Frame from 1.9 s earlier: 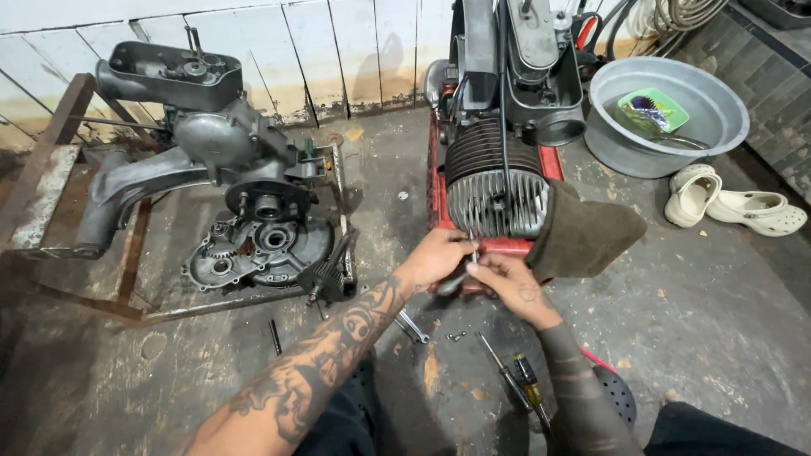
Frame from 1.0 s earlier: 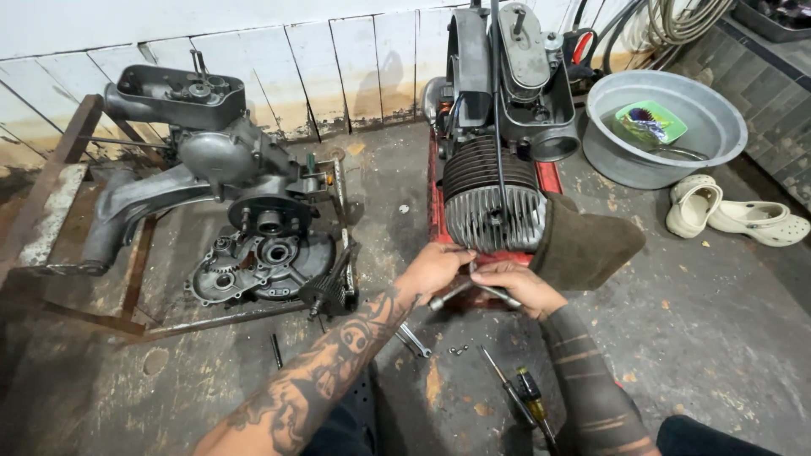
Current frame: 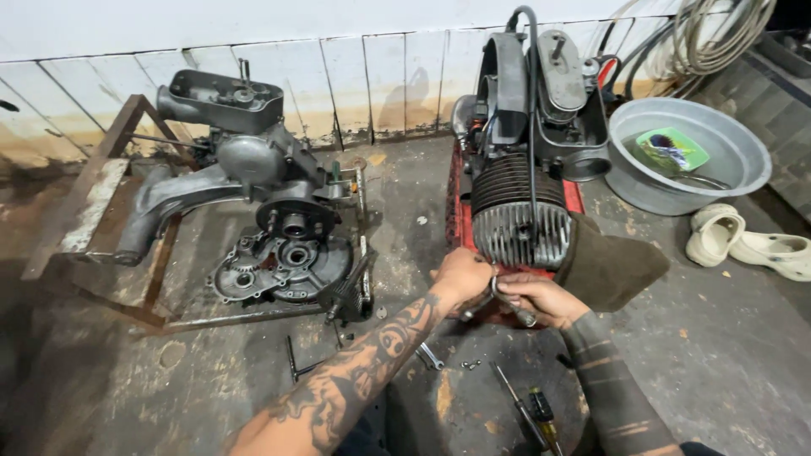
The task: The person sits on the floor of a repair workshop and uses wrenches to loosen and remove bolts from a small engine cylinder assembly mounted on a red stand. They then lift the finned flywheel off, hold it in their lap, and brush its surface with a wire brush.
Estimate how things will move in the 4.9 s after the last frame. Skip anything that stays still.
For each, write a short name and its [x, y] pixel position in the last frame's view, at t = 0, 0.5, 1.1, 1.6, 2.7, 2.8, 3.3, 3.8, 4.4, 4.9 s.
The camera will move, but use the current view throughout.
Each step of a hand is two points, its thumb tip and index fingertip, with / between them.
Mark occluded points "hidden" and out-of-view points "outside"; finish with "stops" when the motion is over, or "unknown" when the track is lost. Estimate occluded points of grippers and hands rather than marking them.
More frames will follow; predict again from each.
right hand: [501, 285]/[505, 295] [504, 281]/[497, 288] [499, 282]/[492, 288] [500, 283]/[490, 288] [500, 279]/[487, 285] stops

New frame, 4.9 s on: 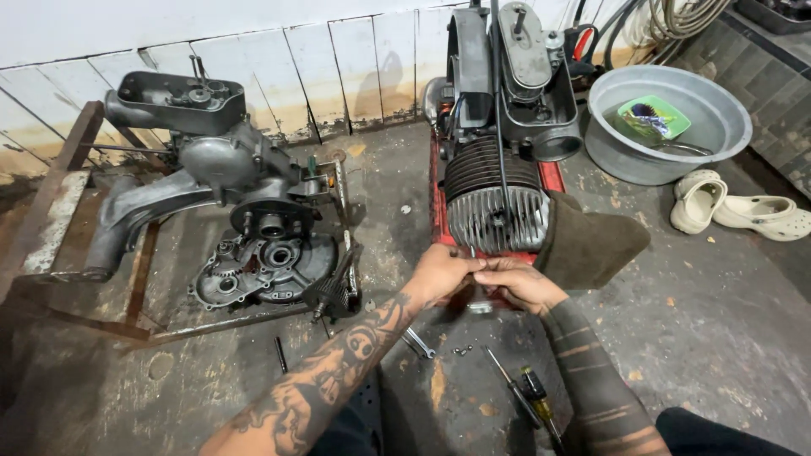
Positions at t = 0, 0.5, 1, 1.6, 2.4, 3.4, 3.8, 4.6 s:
Y-shaped socket wrench: [478, 289] [475, 282] [473, 284] [477, 288] [474, 289] [483, 304] [497, 319] [543, 336]
left hand: [479, 260]/[474, 272] [475, 254]/[477, 268] [471, 257]/[470, 271] [478, 260]/[476, 270] [470, 261]/[475, 264] [486, 279]/[486, 276] [484, 306]/[482, 302] [462, 331]/[457, 324]
right hand: [476, 274]/[466, 279] [479, 277]/[470, 281] [478, 274]/[470, 283] [476, 277]/[486, 291] [484, 272]/[482, 284] [481, 308]/[486, 296] [501, 334]/[503, 321] [542, 342]/[539, 340]

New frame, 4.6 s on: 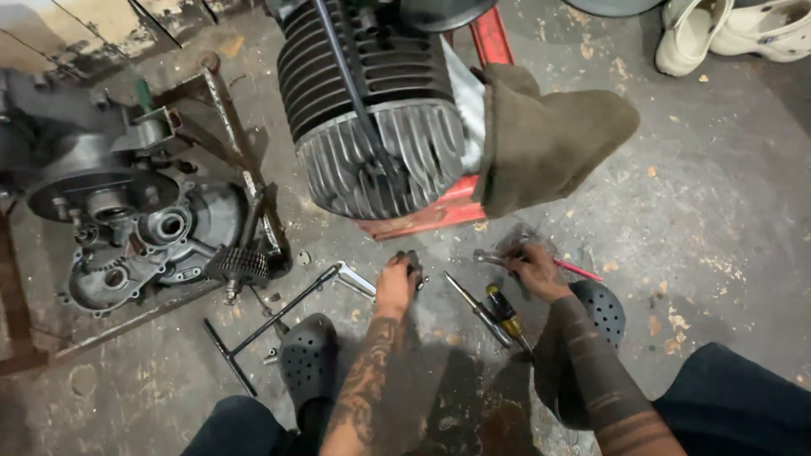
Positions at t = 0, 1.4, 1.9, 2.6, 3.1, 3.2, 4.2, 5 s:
round finned metal cylinder head (flywheel): [381, 161] [404, 164] [409, 171] [411, 198] [410, 222] [411, 233] outside outside
left hand: [417, 273]/[411, 265] [313, 145]/[373, 130] [324, 147]/[378, 130] [330, 171]/[385, 154] [329, 193]/[385, 178] [331, 197]/[387, 184] [470, 368]/[529, 335] outside
right hand: [509, 266]/[506, 263] [471, 102]/[430, 92] [455, 121]/[429, 119] [464, 154]/[432, 143] [464, 180]/[432, 166] [465, 189]/[434, 178] outside/[702, 417] outside

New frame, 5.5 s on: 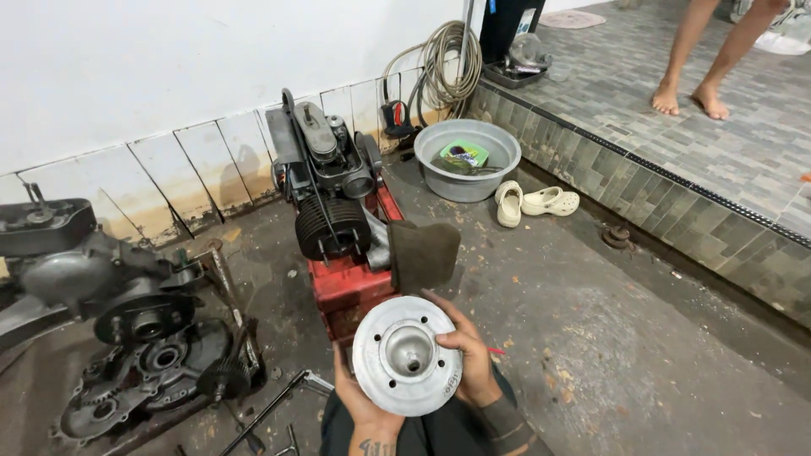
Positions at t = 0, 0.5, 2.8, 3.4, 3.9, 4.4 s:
round finned metal cylinder head (flywheel): [407, 355] [401, 361] hidden [376, 344] [356, 358] [353, 356]
red-handled wire brush: [495, 351] [495, 351] [457, 337] [478, 301] [395, 384] [412, 352]
right hand: [443, 339]/[422, 294] [439, 342]/[415, 295] [468, 348]/[473, 329] [481, 308]/[474, 310] [411, 367]/[422, 357] [418, 357]/[428, 352]

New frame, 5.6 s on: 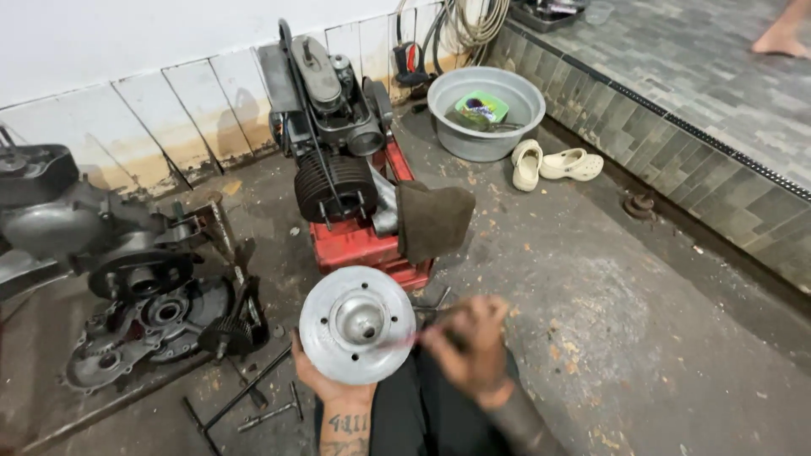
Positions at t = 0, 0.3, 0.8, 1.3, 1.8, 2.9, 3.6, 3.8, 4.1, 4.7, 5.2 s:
red-handled wire brush: [416, 338] [421, 337] [436, 307] [394, 362] [403, 350] [435, 310] [399, 365] [431, 317] [426, 318] [420, 325] [414, 325]

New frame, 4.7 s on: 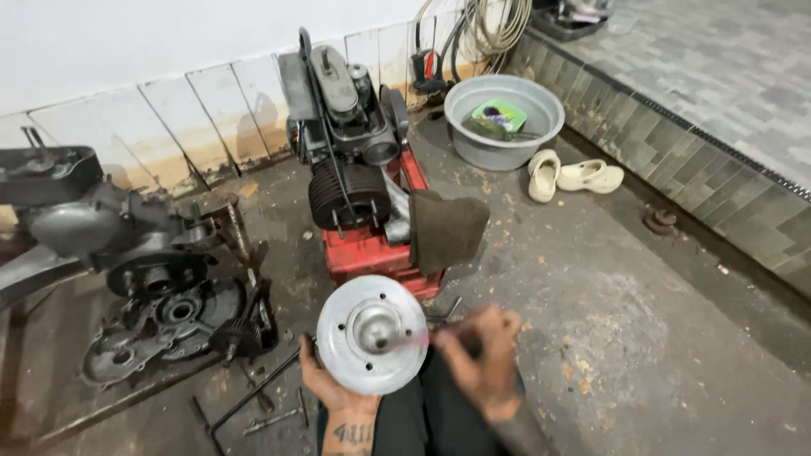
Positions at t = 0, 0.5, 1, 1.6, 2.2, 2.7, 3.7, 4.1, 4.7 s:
red-handled wire brush: [424, 338] [419, 339] [400, 377] [394, 386] [398, 382] [439, 333] [400, 372] stops
right hand: [433, 344]/[452, 341] [427, 343]/[448, 339] [426, 355]/[445, 348] [422, 359]/[443, 352] [424, 358]/[447, 352] [438, 346]/[459, 342] [425, 354]/[443, 353] [428, 358]/[443, 351] [421, 354]/[442, 348]

